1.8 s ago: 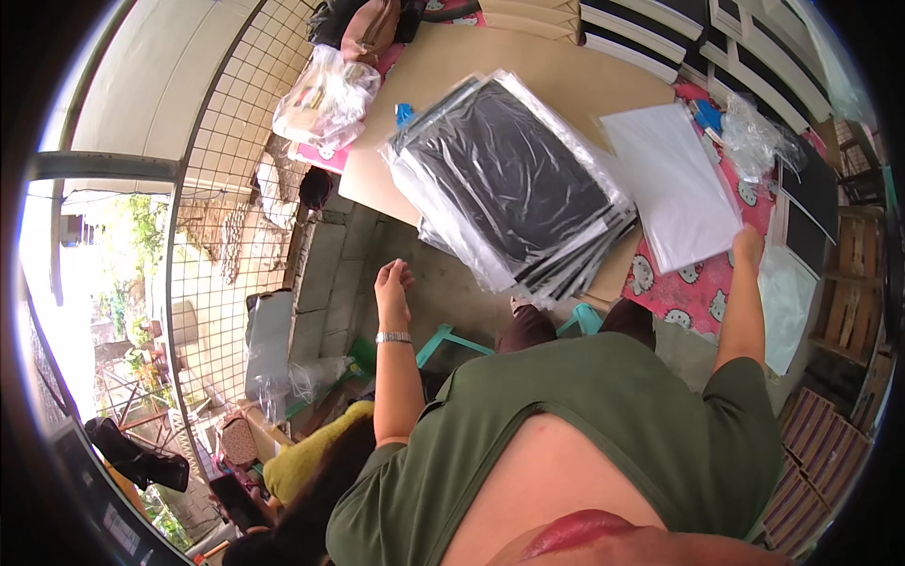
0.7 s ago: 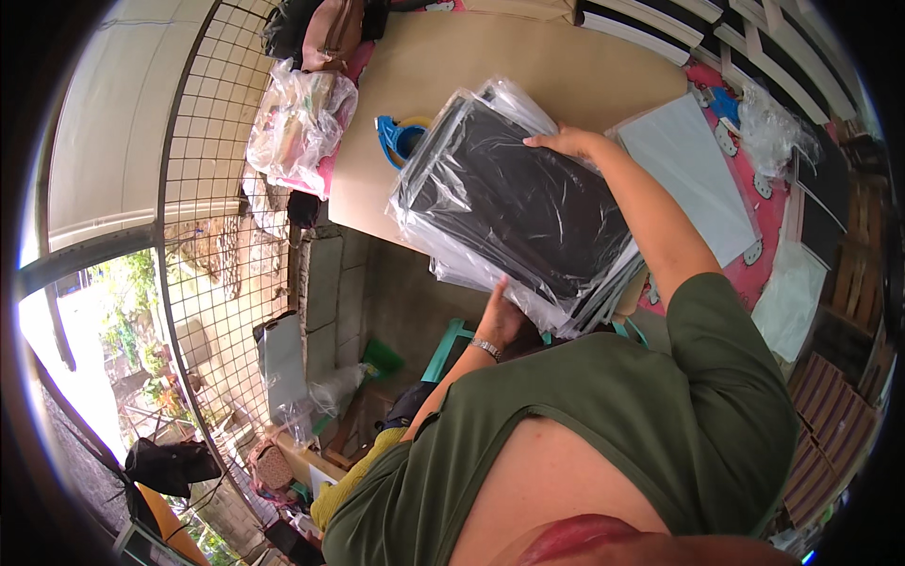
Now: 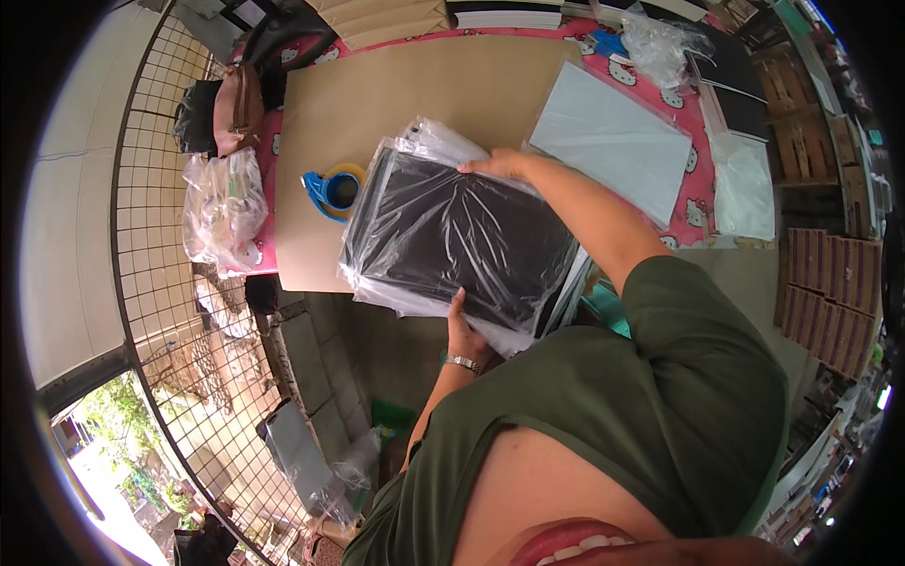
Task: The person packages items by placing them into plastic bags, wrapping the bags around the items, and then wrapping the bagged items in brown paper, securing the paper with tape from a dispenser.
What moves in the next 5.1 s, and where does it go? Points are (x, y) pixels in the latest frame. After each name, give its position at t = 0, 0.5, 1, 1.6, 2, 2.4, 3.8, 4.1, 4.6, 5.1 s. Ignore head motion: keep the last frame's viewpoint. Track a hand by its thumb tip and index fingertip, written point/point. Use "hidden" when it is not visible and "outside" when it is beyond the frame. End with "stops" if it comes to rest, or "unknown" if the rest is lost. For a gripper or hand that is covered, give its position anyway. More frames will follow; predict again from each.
stack of plastic-bagged black boards: (461, 238) (468, 222) (498, 207) (588, 133) (582, 138) (590, 152) (560, 171) (561, 116) (517, 135) (561, 136)
left hand: (465, 288)/(480, 281) (469, 274)/(484, 270) (516, 273)/(532, 282) (608, 175)/(610, 184) (600, 175)/(602, 185) (594, 192)/(601, 204) (429, 137)/(441, 126) (408, 118)/(423, 90) (406, 145)/(416, 126) (418, 49)/(427, 30)
right hand: (460, 170)/(484, 153) (467, 156)/(488, 145) (530, 162)/(546, 133) (609, 90)/(616, 82) (606, 93)/(618, 89) (624, 112)/(642, 105) (617, 226)/(648, 184) (613, 179)/(653, 133) (572, 216)/(573, 192) (653, 131)/(673, 105)

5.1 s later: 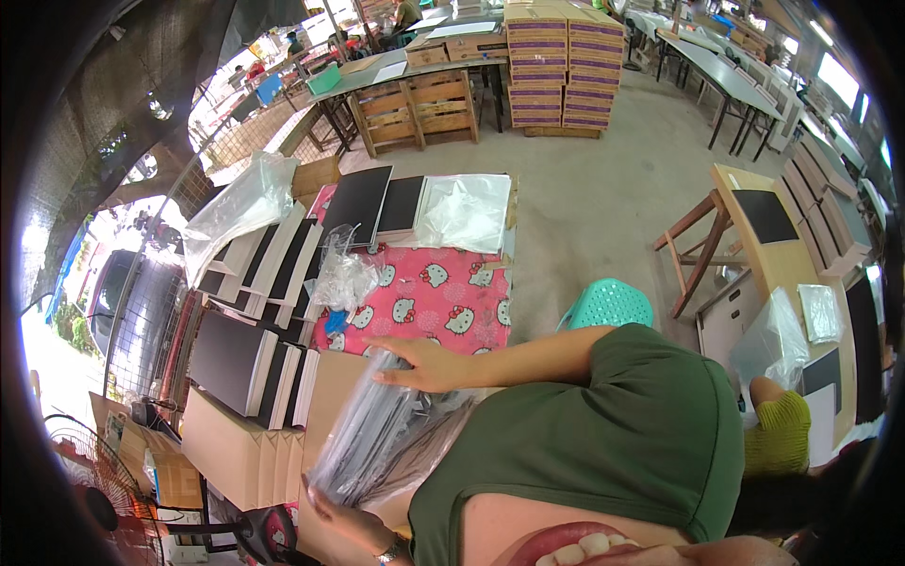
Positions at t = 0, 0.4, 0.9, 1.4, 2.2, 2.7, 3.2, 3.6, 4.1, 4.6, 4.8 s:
stack of plastic-bagged black boards: (385, 436) (381, 435) (382, 428) (380, 424) (378, 421) (372, 410) (370, 424) (378, 409) (444, 349) (446, 357) (435, 379)
left hand: (316, 490)/(305, 475) (319, 486)/(310, 474) (318, 480)/(308, 472) (326, 473)/(306, 465) (329, 502)/(314, 476) (337, 458)/(310, 451) (381, 482)/(356, 475) (387, 468)/(374, 462) (421, 436)/(373, 410) (432, 438)/(378, 407) (431, 439)/(378, 410)
right hand: (384, 382)/(371, 348) (383, 374)/(368, 363) (385, 355)/(367, 343) (381, 363)/(366, 350) (421, 373)/(377, 328) (384, 387)/(363, 347) (416, 410)/(385, 371) (381, 403)/(357, 358) (433, 431)/(395, 411) (373, 365)/(357, 323) (338, 380)/(313, 329)

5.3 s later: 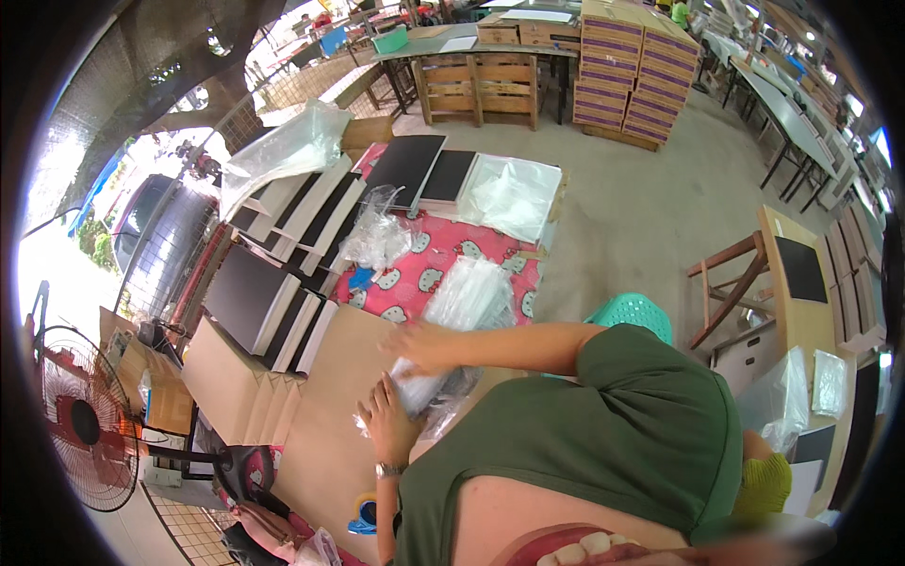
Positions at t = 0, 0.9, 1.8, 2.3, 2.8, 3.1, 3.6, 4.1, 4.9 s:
stack of plastic-bagged black boards: (452, 328) (375, 375) (392, 397) (368, 395) (376, 401) (384, 398) (400, 394) (413, 421) (379, 402)
left hand: (423, 420)/(379, 381) (366, 413)/(318, 380) (358, 436)/(309, 395) (342, 451)/(322, 432) (351, 465)/(340, 452) (370, 454)/(355, 442) (419, 447)/(408, 434) (409, 474)/(389, 459) (357, 463)/(335, 447)
right hand: (404, 385)/(380, 344) (412, 380)/(395, 318) (337, 364)/(337, 333) (414, 396)/(393, 359) (416, 399)/(396, 348) (429, 392)/(414, 352) (456, 398)/(434, 363) (472, 393)/(445, 368) (419, 397)/(399, 359)

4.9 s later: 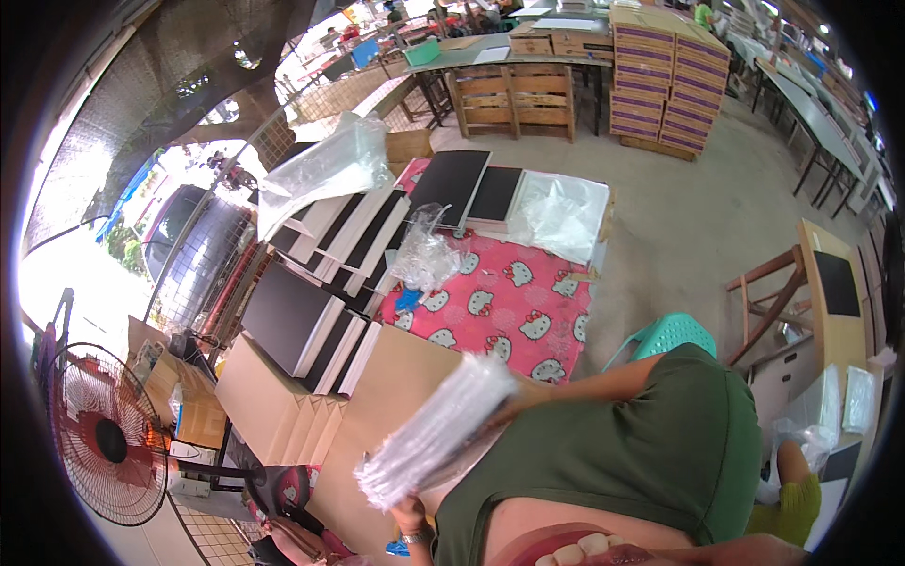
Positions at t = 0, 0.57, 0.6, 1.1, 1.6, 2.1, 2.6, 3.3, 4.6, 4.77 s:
stack of plastic-bagged black boards: (436, 430) (453, 430) (457, 429) (455, 441) (438, 445) (455, 436) (442, 424) (448, 427) (470, 444) (467, 438)
left hand: (407, 488)/(385, 471) (396, 488)/(372, 465) (394, 484)/(367, 459) (384, 473)/(383, 460) (368, 467)/(351, 449) (425, 497)/(358, 464) unknown
right hand: (482, 429)/(460, 389) (499, 434)/(474, 388) (501, 434)/(476, 386) (490, 422)/(478, 414) (483, 442)/(422, 398) (507, 434)/(480, 390) (479, 417)/(462, 372) (512, 422)/(490, 394) (527, 435)/(486, 349) (523, 431)/(484, 363)

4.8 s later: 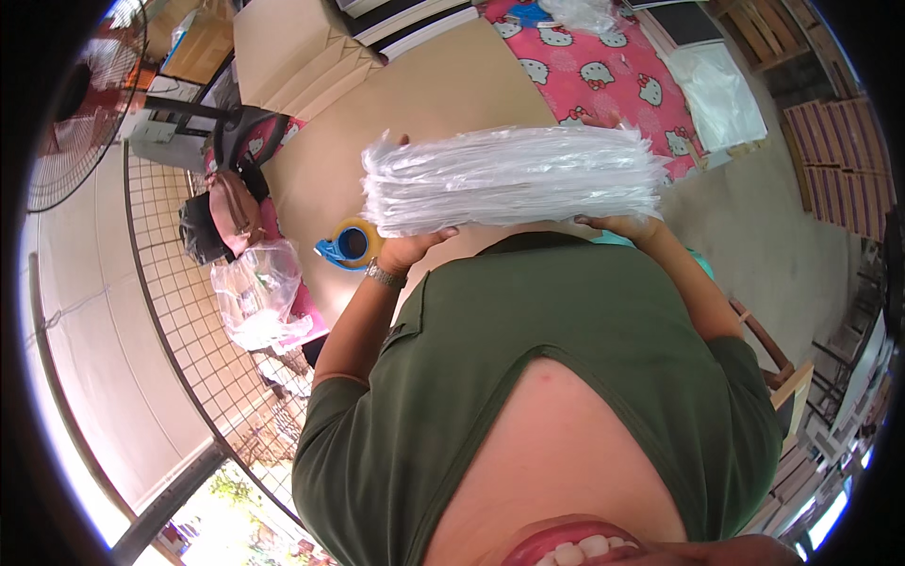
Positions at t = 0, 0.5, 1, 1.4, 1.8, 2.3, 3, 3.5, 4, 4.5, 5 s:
stack of plastic-bagged black boards: (512, 180) (517, 225) (517, 283) (517, 199) (522, 253) (516, 256) (519, 282) (532, 296) (474, 165) (453, 163) (409, 174)
left hand: (452, 235)/(412, 169) (457, 223)/(458, 194) (429, 199)/(434, 181) (358, 152)/(402, 125) (474, 192)/(491, 187) (399, 210)/(403, 174) (463, 220)/(459, 197) (471, 229)/(466, 207) (478, 256)/(470, 238) (446, 249)/(436, 233) (380, 267)/(358, 255)
right hand: (580, 226)/(597, 125) (579, 224)/(573, 173) (572, 203)/(563, 178) (629, 158)/(572, 137) (537, 187)/(513, 187) (632, 163)/(594, 131) (590, 205)/(585, 181) (569, 200)/(562, 184) (554, 214)/(549, 197) (521, 212)/(518, 198) (477, 211)/(476, 197)

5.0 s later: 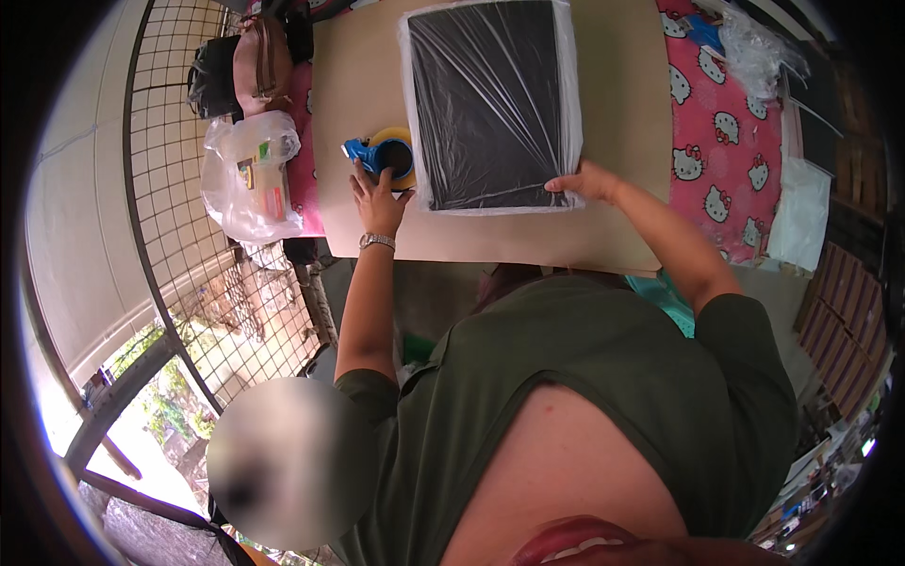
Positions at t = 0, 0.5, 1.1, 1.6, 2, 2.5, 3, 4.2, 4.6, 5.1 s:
stack of plastic-bagged black boards: (489, 108) (470, 108) (458, 123) (456, 127) (455, 117) (459, 113) (453, 114) (402, 122) stops
blue tape dispenser with tape roll: (386, 158) (376, 116) (708, 178) stops
brown wrapping paper sheet: (488, 141) (488, 141) (488, 141) (488, 141) (488, 141) (564, 137) (549, 128) (472, 145) (476, 146) (468, 147)
left hand: (410, 192)/(390, 170) (412, 162)/(382, 143) (680, 204)/(702, 187) (364, 135)/(358, 136) (397, 155)/(403, 153) (399, 156)/(401, 151) (400, 136)/(402, 131) (398, 103)/(401, 103) (329, 152)/(308, 153) (317, 153)/(308, 145)
right hand: (550, 189)/(549, 167) (522, 200)/(526, 183) (524, 217)/(519, 188) (506, 202)/(512, 181) (508, 193)/(517, 181) (653, 219)/(672, 220) (528, 251)/(537, 251) (485, 115)/(501, 75) unknown

